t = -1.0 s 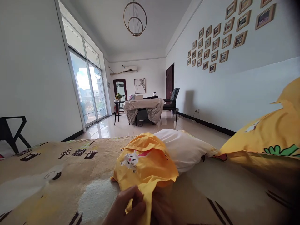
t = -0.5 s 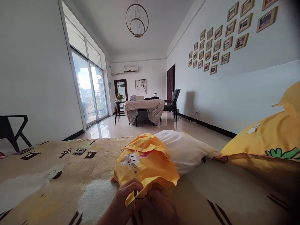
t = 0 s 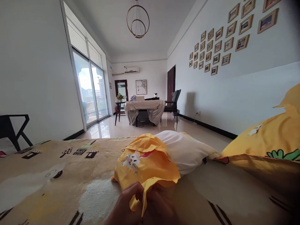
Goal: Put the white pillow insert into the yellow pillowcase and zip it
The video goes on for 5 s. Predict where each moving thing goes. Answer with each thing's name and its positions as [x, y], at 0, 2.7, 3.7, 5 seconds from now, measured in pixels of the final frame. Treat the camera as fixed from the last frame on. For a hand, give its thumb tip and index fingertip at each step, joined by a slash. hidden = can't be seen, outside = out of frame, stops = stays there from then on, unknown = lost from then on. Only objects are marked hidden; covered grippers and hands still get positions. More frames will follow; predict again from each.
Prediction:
yellow pillowcase: [146, 165] [147, 166] [149, 165] [157, 136]
left hand: [145, 205]/[140, 204] [148, 211]/[154, 212] [142, 192]/[142, 185] [114, 149]/[115, 149]
right hand: [147, 203]/[142, 204] [152, 194]/[159, 200] [163, 186]/[160, 187] [193, 104]/[190, 101]

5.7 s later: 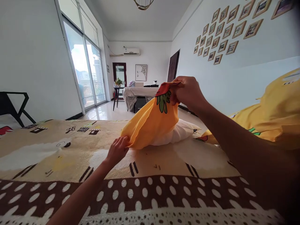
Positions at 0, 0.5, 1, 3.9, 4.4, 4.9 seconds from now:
yellow pillowcase: [151, 122] [159, 119] [165, 117] [149, 27] outside [155, 156]
white pillow insert: [178, 133] [178, 133] [178, 133] [132, 131] [73, 94] [83, 154]
left hand: [126, 146]/[129, 141] [122, 134]/[124, 132] [131, 137]/[131, 135] unknown
right hand: [171, 88]/[168, 89] [192, 82]/[190, 83] [198, 76]/[196, 77] outside/[211, 1] [93, 70]/[101, 33] [175, 162]/[172, 163]

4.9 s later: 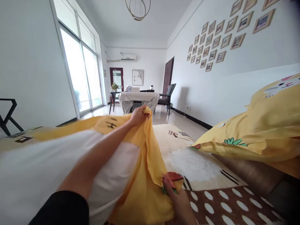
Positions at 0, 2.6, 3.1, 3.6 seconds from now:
yellow pillowcase: [145, 169] [115, 142] [115, 144] [115, 144]
white pillow insert: [66, 172] [142, 172] [144, 169] [146, 167]
left hand: [149, 111]/[148, 111] [112, 158]/[117, 159] unknown
right hand: [162, 179]/[161, 179] [163, 135]/[166, 131] unknown

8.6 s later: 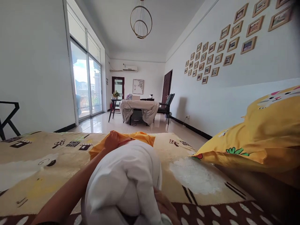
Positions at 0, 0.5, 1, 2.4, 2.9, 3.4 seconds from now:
yellow pillowcase: [134, 137] hidden hidden [107, 152] stops
white pillow insert: hidden [138, 136] [146, 175] hidden hidden [160, 202]

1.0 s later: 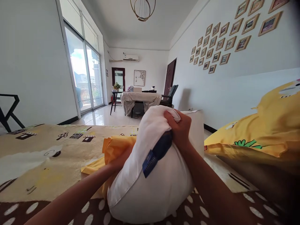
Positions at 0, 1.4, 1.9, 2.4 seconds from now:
white pillow insert: [152, 169] hidden hidden [167, 195]

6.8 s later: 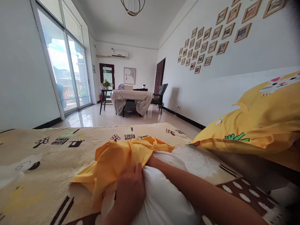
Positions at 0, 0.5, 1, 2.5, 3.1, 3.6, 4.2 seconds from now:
yellow pillowcase: [120, 159] [122, 164] [122, 160] [134, 144] [128, 140] [129, 138] [124, 138]
white pillow insert: [162, 194] [174, 207] [160, 189] [161, 176] [158, 159] [160, 155] [159, 152]
left hand: [136, 172]/[140, 172] [145, 178]/[150, 181] [142, 163]/[143, 171] [127, 160]/[129, 163] [125, 157]/[123, 162] [129, 160]/[130, 162] [125, 157]/[125, 164]

